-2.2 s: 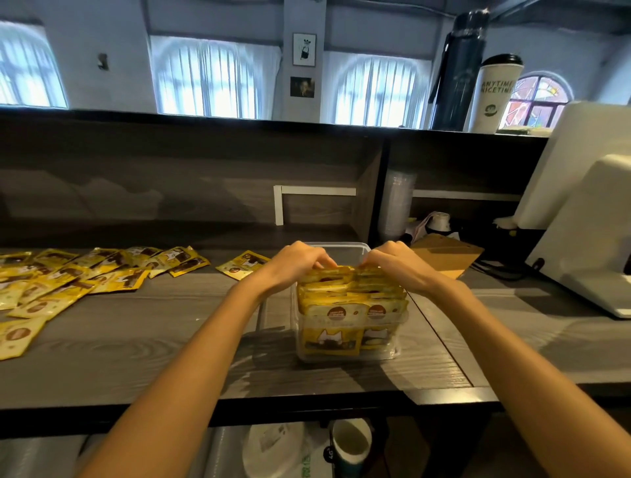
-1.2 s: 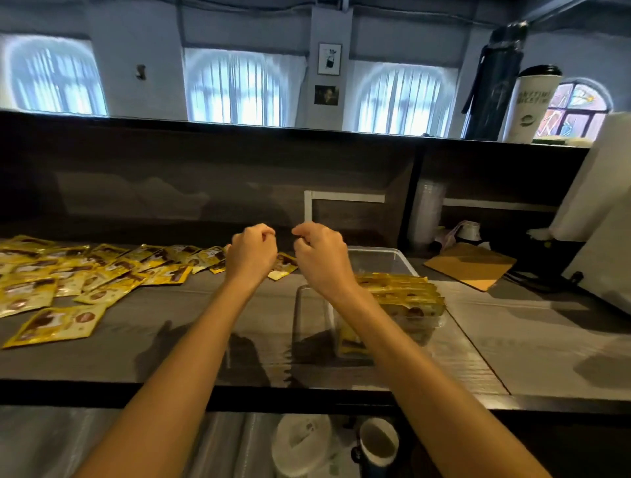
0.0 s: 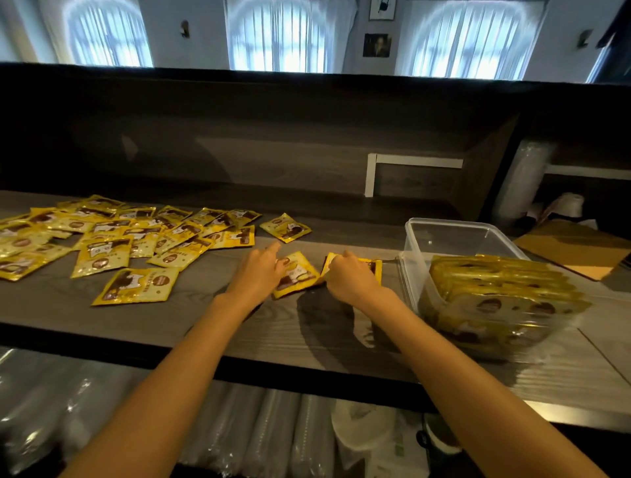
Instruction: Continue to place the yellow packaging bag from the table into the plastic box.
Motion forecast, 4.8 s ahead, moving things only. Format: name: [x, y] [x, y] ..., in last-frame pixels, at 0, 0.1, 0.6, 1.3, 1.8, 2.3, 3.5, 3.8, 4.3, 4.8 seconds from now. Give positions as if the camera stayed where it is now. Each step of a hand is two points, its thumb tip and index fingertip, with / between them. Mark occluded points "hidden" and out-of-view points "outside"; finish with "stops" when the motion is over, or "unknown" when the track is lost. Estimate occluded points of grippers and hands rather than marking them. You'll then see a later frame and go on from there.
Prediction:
yellow packet: [294, 274] [282, 291] [273, 296] [320, 195] [471, 212] [457, 254] hidden hidden hidden hidden
yellow packet: [353, 271] [351, 271] [347, 288] [371, 201] [502, 209] [500, 259] hidden hidden hidden hidden
yellow packet: [285, 228] [285, 228] [285, 228] [285, 228] [285, 228] [285, 228] [285, 228] [285, 228] [295, 231] [317, 246]
yellow packet: [231, 238] [231, 238] [231, 238] [231, 238] [231, 238] [231, 238] [231, 238] [231, 238] [243, 238] [280, 267]
left hand: [280, 259]/[279, 243] [287, 268]/[278, 252] [288, 297]/[283, 265] [309, 178]/[307, 165] [465, 194]/[476, 189] [473, 248]/[475, 256] [296, 218]/[304, 220] [244, 256]/[239, 237] [258, 253]/[251, 243] [277, 263]/[268, 250]
right hand: [336, 273]/[337, 271] [340, 276]/[342, 270] [331, 290]/[349, 263] [395, 162]/[391, 159] [538, 188]/[533, 179] [518, 247]/[498, 254] [340, 217]/[335, 220] [285, 263]/[287, 256] [286, 255]/[294, 250] [322, 254]/[322, 260]

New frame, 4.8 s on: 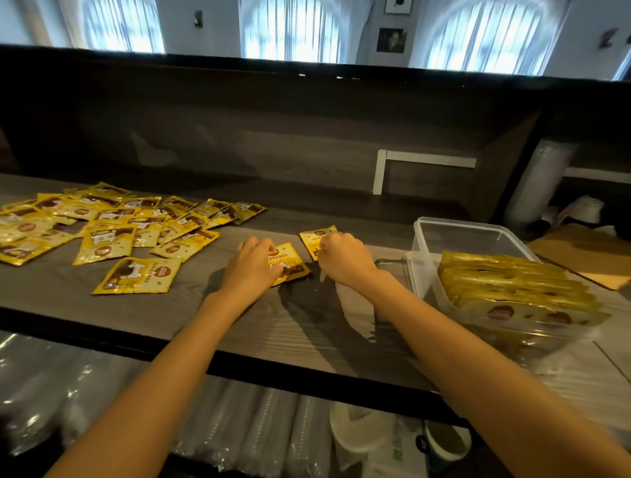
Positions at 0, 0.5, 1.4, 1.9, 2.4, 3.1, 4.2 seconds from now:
yellow packet: [321, 243] [327, 262] [351, 221] [497, 194] [511, 248] [530, 266] hidden
yellow packet: [283, 264] [290, 274] [293, 218] [448, 184] [465, 245] [465, 258] hidden
left hand: [280, 260]/[271, 246] [296, 278]/[266, 232] [285, 204]/[285, 184] [433, 166]/[452, 151] [478, 240]/[484, 235] [479, 239]/[455, 264] [195, 266]/[193, 254]
right hand: [326, 252]/[326, 258] [336, 262]/[335, 255] [349, 194]/[350, 199] [510, 166]/[499, 179] [501, 236]/[490, 245] [509, 231]/[496, 266] [251, 271]/[255, 271]

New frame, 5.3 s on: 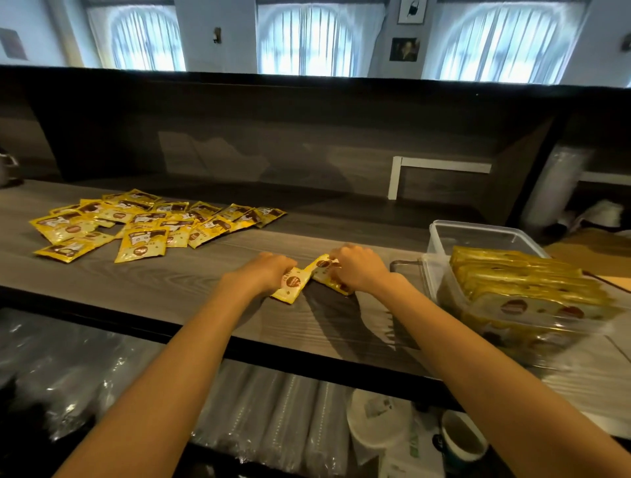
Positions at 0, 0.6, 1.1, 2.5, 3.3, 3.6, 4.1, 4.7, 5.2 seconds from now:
yellow packet: [283, 283] [290, 272] [369, 194] [458, 251] hidden hidden hidden hidden hidden
yellow packet: [330, 273] [351, 278] [431, 178] [532, 259] hidden hidden hidden hidden hidden
yellow packet: [209, 231] [209, 231] [209, 231] [209, 231] [209, 231] [209, 231] [214, 229] [269, 257] [302, 283]
yellow packet: [245, 220] [245, 220] [245, 220] [245, 220] [245, 220] [245, 220] [244, 220] [326, 247] [345, 277]
left hand: [282, 278]/[293, 266] [300, 263]/[286, 233] [371, 180]/[373, 162] [477, 230]/[472, 257] [286, 216]/[293, 215] [220, 245]/[213, 236] [220, 240]/[210, 233] [268, 256]/[265, 268] [313, 289]/[289, 248]
right hand: [332, 267]/[334, 260] [343, 262]/[350, 252] [450, 159]/[448, 187] [518, 234]/[520, 261] [325, 215]/[323, 220] [265, 256]/[269, 254] [237, 240]/[241, 221] [313, 265]/[319, 257] [339, 280]/[352, 255]

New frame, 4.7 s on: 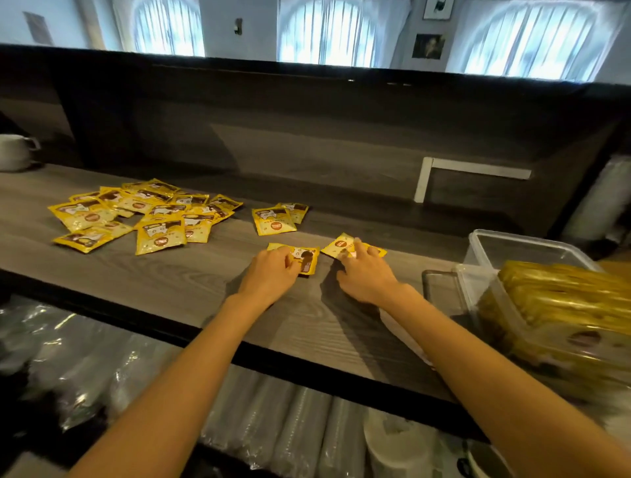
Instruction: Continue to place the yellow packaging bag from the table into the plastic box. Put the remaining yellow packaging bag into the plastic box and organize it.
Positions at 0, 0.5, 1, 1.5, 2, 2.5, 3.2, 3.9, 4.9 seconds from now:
yellow packet: [294, 259] [328, 289] [346, 228] [499, 190] [534, 249] [532, 264] hidden hidden hidden
yellow packet: [353, 250] [373, 284] [397, 227] [543, 195] [575, 257] [574, 274] hidden hidden hidden
yellow packet: [196, 229] [196, 229] [196, 229] [196, 229] [196, 229] [196, 229] [196, 229] [196, 229] [209, 222]
left hand: [293, 258]/[289, 271] [340, 296]/[315, 250] [342, 215]/[339, 209] [492, 177]/[501, 171] [537, 240]/[550, 234] [525, 256]/[524, 277] [537, 227]/[529, 240] [255, 232]/[259, 236] [226, 221]/[207, 208]
right hand: [339, 270]/[345, 261] [369, 289]/[382, 261] [404, 211]/[407, 207] [580, 177]/[576, 156] [603, 243]/[595, 250] [592, 265]/[595, 283] [586, 245]/[569, 259] [314, 248]/[318, 242] [262, 220]/[271, 209]

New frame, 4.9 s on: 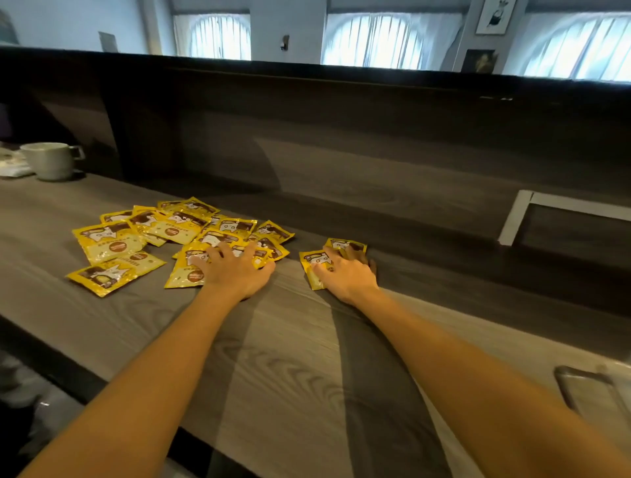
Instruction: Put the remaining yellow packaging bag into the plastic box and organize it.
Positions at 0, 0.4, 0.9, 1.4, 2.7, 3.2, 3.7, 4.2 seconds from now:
yellow packet: [319, 268] [395, 318] [534, 389] [537, 367] outside outside outside outside
yellow packet: [346, 250] [419, 293] [486, 341] [504, 352] stops
yellow packet: [251, 258] [330, 309] [439, 391] [426, 385] outside outside outside outside
yellow packet: [268, 249] [355, 307] [498, 407] [502, 413] stops
yellow packet: [192, 269] [261, 308] [349, 346] [354, 304] stops
yellow packet: [212, 242] [295, 283] [419, 337] [417, 331] stops
left hand: [272, 259]/[250, 240] [356, 318]/[338, 286] [447, 356]/[426, 318] [414, 390]/[395, 318] outside outside outside outside
right hand: [315, 262]/[325, 245] [389, 311]/[402, 286] [536, 385]/[597, 328] [532, 377]/[544, 357] outside outside outside outside

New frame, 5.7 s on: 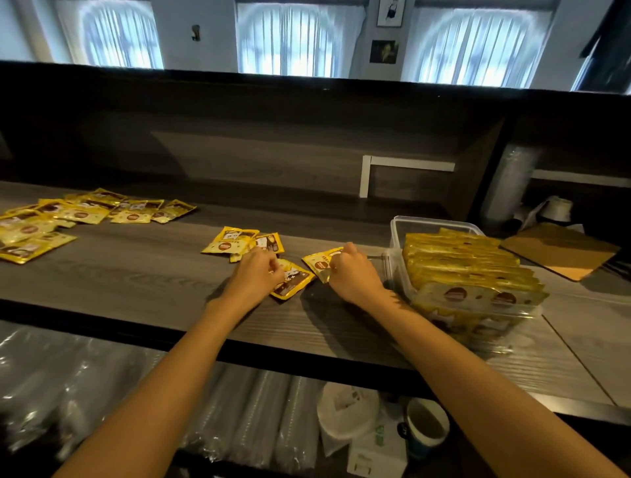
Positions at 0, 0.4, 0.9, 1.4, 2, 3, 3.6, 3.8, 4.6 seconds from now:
yellow packet: [325, 263] [317, 272] [331, 281] [338, 214] [483, 177] [484, 236] [478, 235] hidden hidden
yellow packet: [287, 279] [286, 288] [281, 285] [287, 221] [413, 188] [418, 237] [417, 236] hidden hidden
left hand: [281, 266]/[278, 272] [291, 293]/[276, 251] [282, 287]/[260, 272] [273, 203]/[273, 203] [402, 174]/[410, 174] [423, 229]/[424, 244] [421, 210]/[421, 227] [378, 185]/[386, 185] [236, 263]/[233, 245]
right hand: [328, 272]/[333, 266] [328, 272]/[328, 264] [321, 284]/[337, 250] [346, 189]/[337, 198] [487, 170]/[481, 162] [473, 225]/[459, 233] [465, 215]/[453, 223] [433, 183]/[422, 184] [259, 270]/[258, 251]

